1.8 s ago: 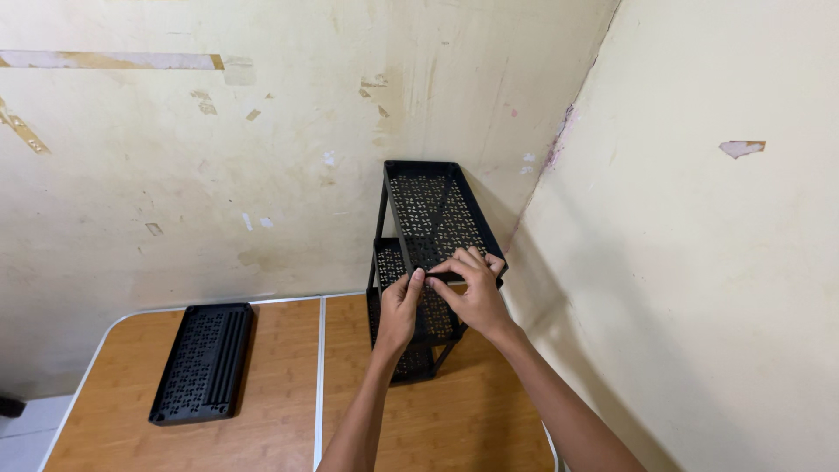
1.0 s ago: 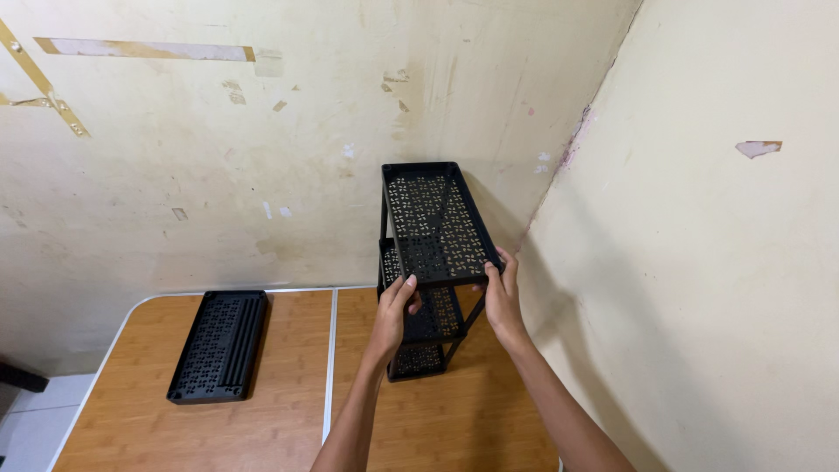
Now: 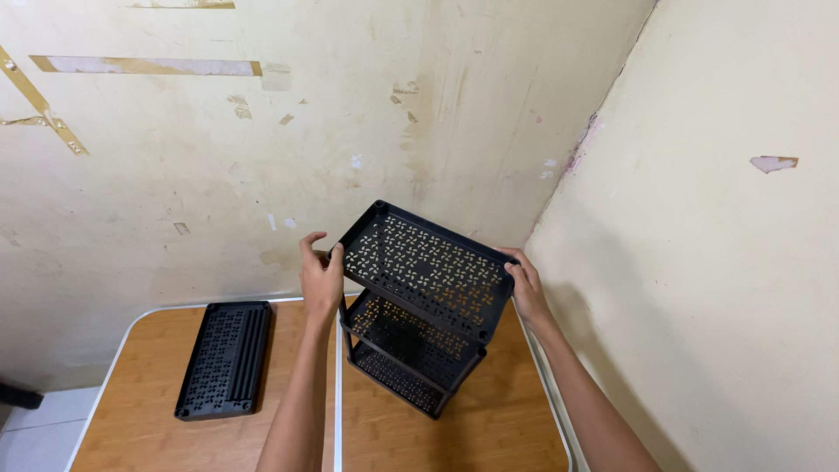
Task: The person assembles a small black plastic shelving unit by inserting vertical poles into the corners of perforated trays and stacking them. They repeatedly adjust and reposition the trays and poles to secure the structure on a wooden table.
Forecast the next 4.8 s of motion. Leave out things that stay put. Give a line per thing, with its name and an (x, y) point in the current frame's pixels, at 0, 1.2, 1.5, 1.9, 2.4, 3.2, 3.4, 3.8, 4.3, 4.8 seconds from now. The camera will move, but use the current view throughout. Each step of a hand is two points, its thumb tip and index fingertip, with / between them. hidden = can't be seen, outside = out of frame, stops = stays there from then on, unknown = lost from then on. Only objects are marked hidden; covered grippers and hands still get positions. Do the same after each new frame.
black perforated plastic tray: (426, 267) (395, 226) stops
black plastic shelf rack with poles: (413, 336) (389, 293) (385, 298) stops
left hand: (336, 249)/(322, 237) (331, 250)/(344, 268) (331, 253)/(341, 277) (317, 266)/(339, 274) (313, 255)/(346, 281) (319, 264)/(349, 283) (320, 259)/(345, 287) (326, 256)/(347, 274) (318, 255)/(345, 284) (316, 249)/(350, 276)
right hand: (508, 264)/(493, 254) (461, 251)/(470, 232) (448, 256)/(460, 234) (340, 280)/(341, 259) (336, 284)/(345, 275) (339, 282)/(343, 274) stops

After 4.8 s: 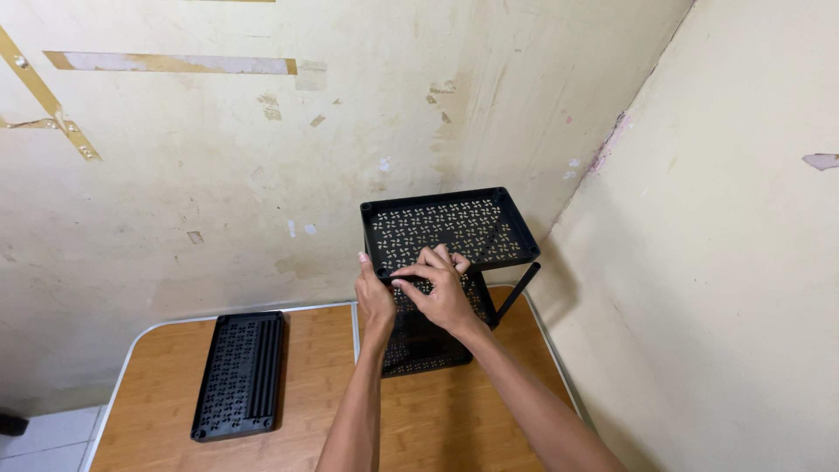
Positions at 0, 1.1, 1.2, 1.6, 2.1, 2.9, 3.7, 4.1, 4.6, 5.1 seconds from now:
black perforated plastic tray: (446, 232) (447, 231) (448, 232) (446, 230) (443, 233) (452, 234) (472, 248) (441, 236) stops
black plastic shelf rack with poles: (430, 303) (430, 307) (430, 308) (430, 306) (428, 309) (435, 315) (454, 325) (433, 319) stops
left hand: (359, 255)/(393, 282) (378, 257)/(381, 297) (379, 256)/(382, 297) (372, 257)/(391, 295) (372, 260)/(393, 289) (383, 261)/(392, 300) (386, 251)/(404, 289) (388, 277)/(398, 301) (391, 278)/(410, 301) (380, 272)/(411, 305)
right hand: (394, 287)/(394, 277) (401, 288)/(401, 280) (401, 289)/(401, 281) (397, 287)/(400, 279) (398, 292)/(400, 285) (413, 307)/(430, 299) (482, 288)/(494, 310) (466, 265)/(463, 282) (422, 302)/(426, 292) (424, 311)/(424, 299)

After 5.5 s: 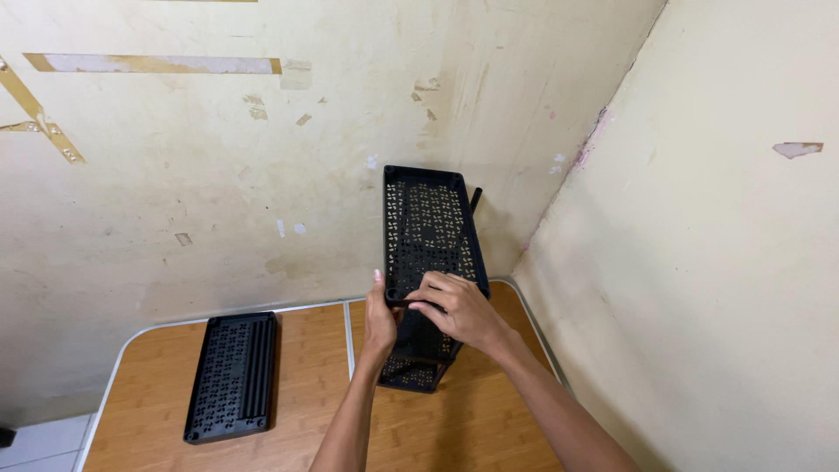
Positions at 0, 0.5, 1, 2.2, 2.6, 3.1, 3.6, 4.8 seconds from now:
black perforated plastic tray: (430, 233) (425, 231) (429, 234) (447, 238) stops
black plastic shelf rack with poles: (422, 321) (422, 320) (422, 322) (440, 323) stops
left hand: (374, 273)/(396, 303) (376, 278)/(390, 309) (380, 274)/(394, 295) (403, 285)/(420, 317) (406, 279)/(433, 301) (404, 288)/(426, 318) (401, 280)/(427, 289) (404, 275)/(433, 297)
right hand: (412, 309)/(411, 299) (410, 310)/(411, 300) (410, 307)/(411, 297) (449, 316)/(455, 305) (452, 315)/(455, 306) (451, 314)/(450, 302) stops

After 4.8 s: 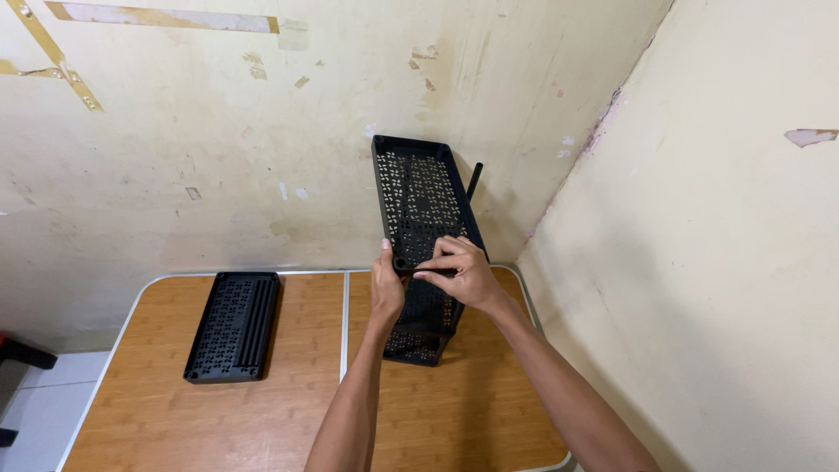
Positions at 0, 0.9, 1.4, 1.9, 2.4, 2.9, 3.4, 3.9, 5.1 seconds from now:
black perforated plastic tray: (423, 202) (419, 201) (435, 201) (441, 209) (435, 201) (366, 218) (277, 254) (233, 287) (271, 322)
black plastic shelf rack with poles: (426, 296) (423, 296) (426, 300) (425, 304) (422, 279) stops
left hand: (382, 241)/(410, 265) (379, 247)/(408, 268) (377, 242)/(389, 280) (412, 241)/(384, 218) (396, 233)/(386, 211) (321, 239)/(297, 218) (213, 277)/(198, 256) (162, 301)/(157, 284) (206, 329)/(212, 307)
right hand: (417, 278)/(419, 268) (418, 276)/(419, 268) (426, 274)/(426, 265) (428, 282)/(427, 272) (480, 223)/(490, 195) (424, 229)/(415, 202) (321, 257)/(314, 225) (268, 290)/(264, 270) (289, 328)/(286, 314)

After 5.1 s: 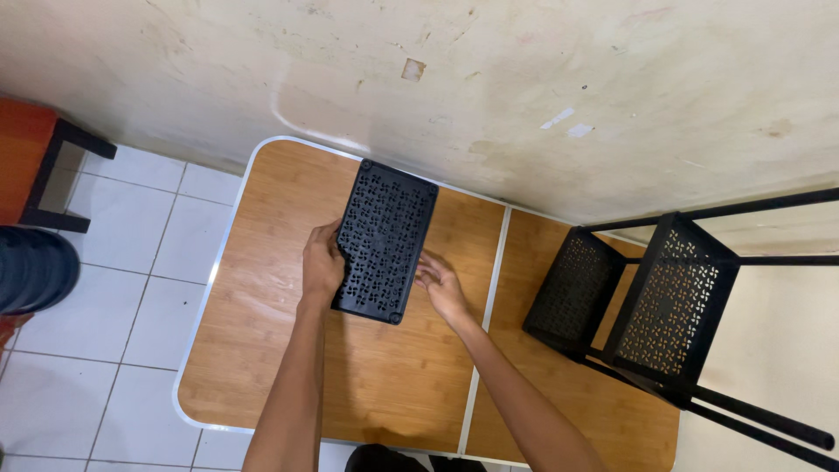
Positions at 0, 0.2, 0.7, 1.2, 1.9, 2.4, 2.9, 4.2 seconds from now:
black perforated plastic tray: (384, 241) (385, 243) (384, 242) (386, 239) (386, 236) (364, 245) stops
black plastic shelf rack with poles: (669, 304) (669, 304) (669, 304) (669, 304) (669, 304) (669, 304) (669, 304) (608, 315)
left hand: (327, 250)/(338, 220) (333, 252)/(339, 222) (333, 250)/(339, 221) (334, 250)/(341, 219) (345, 241)/(355, 211) (495, 244)/(519, 208) (818, 382)/(813, 348) (702, 335)/(718, 325)
right hand: (421, 274)/(419, 250) (419, 276)/(420, 248) (412, 289)/(422, 246) (412, 286)/(422, 245) (444, 266)/(451, 228) (641, 315)/(659, 284) outside (638, 404)/(646, 394)

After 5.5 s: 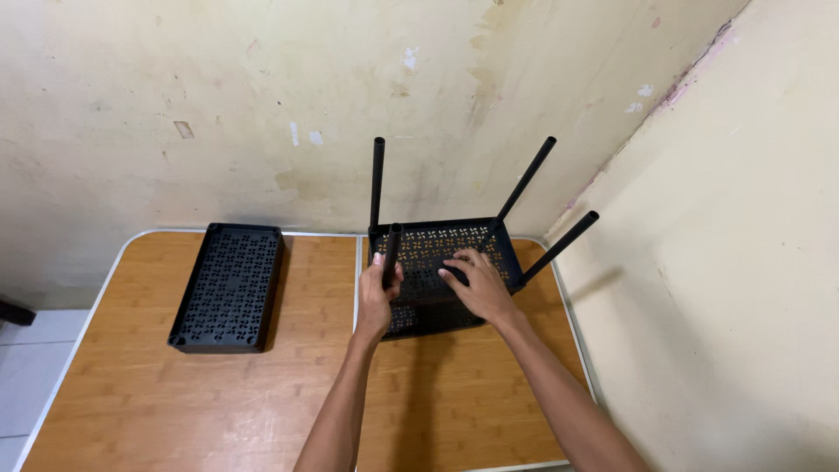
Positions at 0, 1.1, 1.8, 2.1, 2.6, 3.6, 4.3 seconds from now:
black plastic shelf rack with poles: (440, 261) (446, 266) (445, 277) (443, 285) (444, 280) (446, 280) (451, 275)
left hand: (373, 255)/(398, 279) (386, 284)/(399, 291) (380, 308)/(395, 313) (380, 322)/(395, 314) (385, 330)/(391, 303) stops
right hand: (439, 272)/(446, 260) (459, 311)/(444, 280) (454, 334)/(435, 294) (430, 338)/(434, 296) (429, 335)/(437, 291) (428, 339)/(436, 295) (439, 323)/(438, 292)

